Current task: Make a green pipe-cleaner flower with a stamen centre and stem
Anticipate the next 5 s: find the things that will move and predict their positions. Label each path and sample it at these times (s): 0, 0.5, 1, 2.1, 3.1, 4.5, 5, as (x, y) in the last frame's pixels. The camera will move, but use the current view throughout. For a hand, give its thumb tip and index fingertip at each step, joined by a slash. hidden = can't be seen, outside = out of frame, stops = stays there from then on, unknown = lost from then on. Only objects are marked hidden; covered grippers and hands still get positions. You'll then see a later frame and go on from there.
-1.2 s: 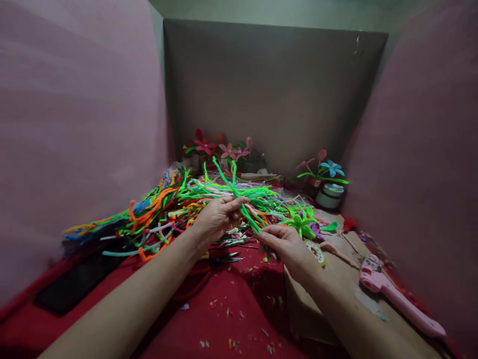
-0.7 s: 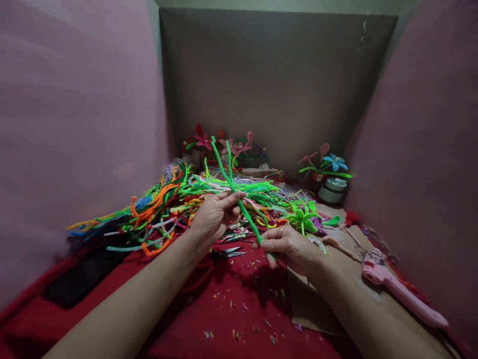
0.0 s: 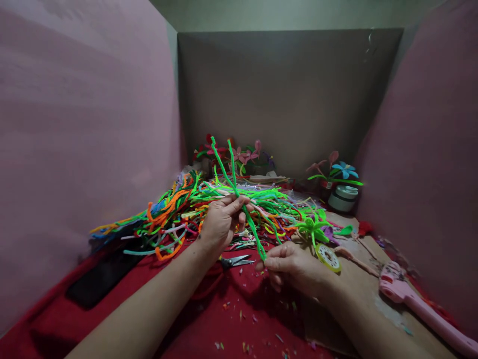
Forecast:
twisted green pipe cleaners: (241, 203) (261, 221) (267, 228) (267, 224) (269, 233) (278, 227) (278, 229)
left hand: (247, 197)/(248, 199) (269, 226)/(257, 239) (272, 236)/(257, 250) (272, 225)/(275, 236) (268, 221)/(267, 229) (261, 215)/(262, 213) (276, 239)/(274, 241)
right hand: (264, 266)/(261, 275) (314, 184)/(308, 182) (315, 179)/(317, 184) (275, 222)/(274, 226) (278, 224)/(279, 229) (281, 223)/(282, 238) (281, 225)/(280, 237)

